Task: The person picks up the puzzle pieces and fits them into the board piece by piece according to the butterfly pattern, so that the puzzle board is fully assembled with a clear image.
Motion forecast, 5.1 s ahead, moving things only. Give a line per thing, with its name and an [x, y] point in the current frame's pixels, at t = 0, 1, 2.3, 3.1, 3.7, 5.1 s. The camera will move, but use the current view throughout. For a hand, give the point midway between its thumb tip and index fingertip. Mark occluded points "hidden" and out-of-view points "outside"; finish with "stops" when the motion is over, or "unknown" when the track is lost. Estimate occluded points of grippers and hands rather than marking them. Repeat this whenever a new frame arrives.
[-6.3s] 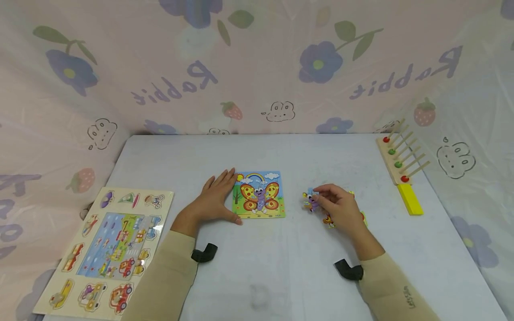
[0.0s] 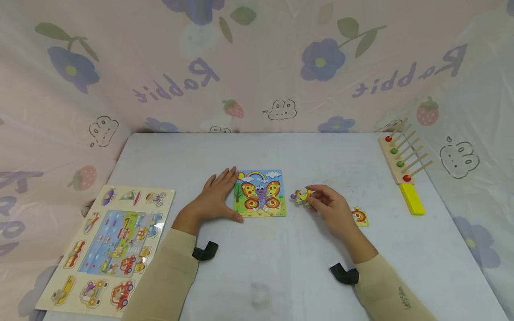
yellow spotted wing puzzle piece: [302, 196] [274, 190] stops
purple body and orange wing puzzle piece: [336, 219] [336, 219] [336, 219] [336, 219] [336, 219] [325, 206]
right hand: [310, 195] [280, 188] [296, 188] [374, 181] [343, 212] [334, 202]

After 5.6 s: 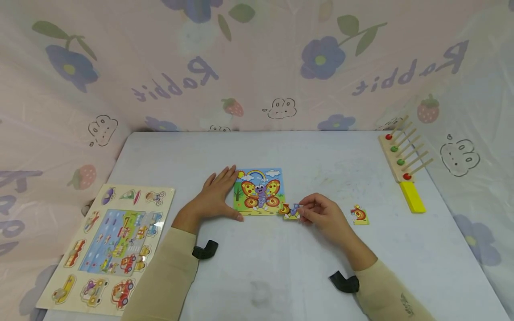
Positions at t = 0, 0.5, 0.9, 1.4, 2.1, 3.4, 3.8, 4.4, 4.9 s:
purple body and orange wing puzzle piece: [291, 210] [267, 205] [257, 203] stops
orange wing puzzle piece: [359, 215] [359, 215] [359, 215] [359, 215] [359, 215] [359, 215] [359, 215] [360, 216] [330, 208]
right hand: [303, 209] [281, 205] [269, 204] [262, 212] [258, 218] [381, 184] [363, 204] [364, 211] [334, 205]

